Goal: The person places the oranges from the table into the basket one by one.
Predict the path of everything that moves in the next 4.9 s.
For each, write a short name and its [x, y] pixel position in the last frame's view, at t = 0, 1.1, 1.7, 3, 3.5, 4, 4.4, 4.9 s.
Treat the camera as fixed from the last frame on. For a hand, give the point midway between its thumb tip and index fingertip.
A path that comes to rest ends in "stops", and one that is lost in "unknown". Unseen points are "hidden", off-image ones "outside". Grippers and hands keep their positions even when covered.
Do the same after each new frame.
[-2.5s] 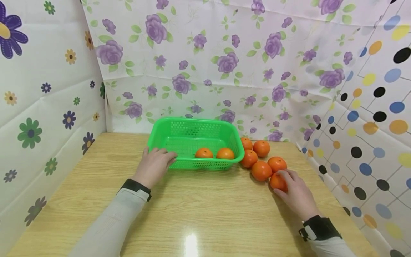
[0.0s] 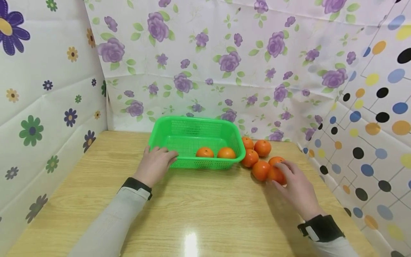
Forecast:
orange: [277, 175] [241, 143] [227, 138] [220, 138] [219, 139] [218, 142] stops
right hand: [269, 173] [234, 144] [221, 139] [214, 138] [214, 139] [212, 141] [213, 143] [211, 144]

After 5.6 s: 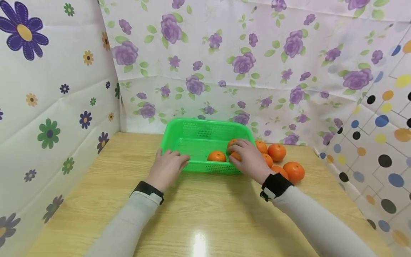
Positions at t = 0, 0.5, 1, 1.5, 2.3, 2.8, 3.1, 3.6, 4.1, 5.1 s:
right hand: [226, 155] [233, 163] [243, 170] [254, 172] [265, 173] [266, 172] [266, 171] [267, 173] stops

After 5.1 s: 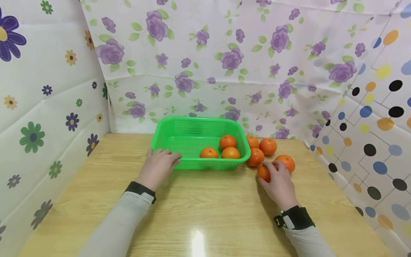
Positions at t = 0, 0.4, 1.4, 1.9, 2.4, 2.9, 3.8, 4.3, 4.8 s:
orange: [265, 172] [265, 173] [258, 167] [255, 163] [249, 156] [238, 151] [227, 144] [223, 140] [220, 138]
right hand: [258, 169] [258, 169] [250, 166] [246, 162] [240, 157] [230, 151] [218, 144] [216, 141] [212, 138]

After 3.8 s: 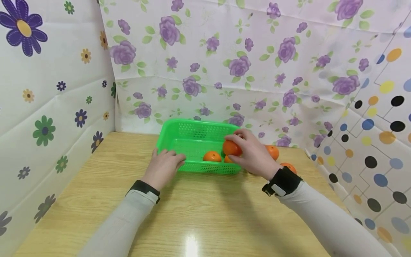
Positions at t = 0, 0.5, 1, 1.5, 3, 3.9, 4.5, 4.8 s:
orange: [232, 148] [229, 144] [225, 141] [219, 141] [212, 140] [212, 145] stops
right hand: [224, 148] [221, 144] [218, 142] [212, 140] [206, 140] [206, 145] stops

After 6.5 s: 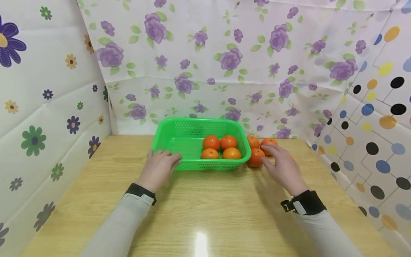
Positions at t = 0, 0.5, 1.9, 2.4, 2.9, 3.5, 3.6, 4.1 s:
right hand: [258, 152] [274, 156] [278, 155] [277, 158] stops

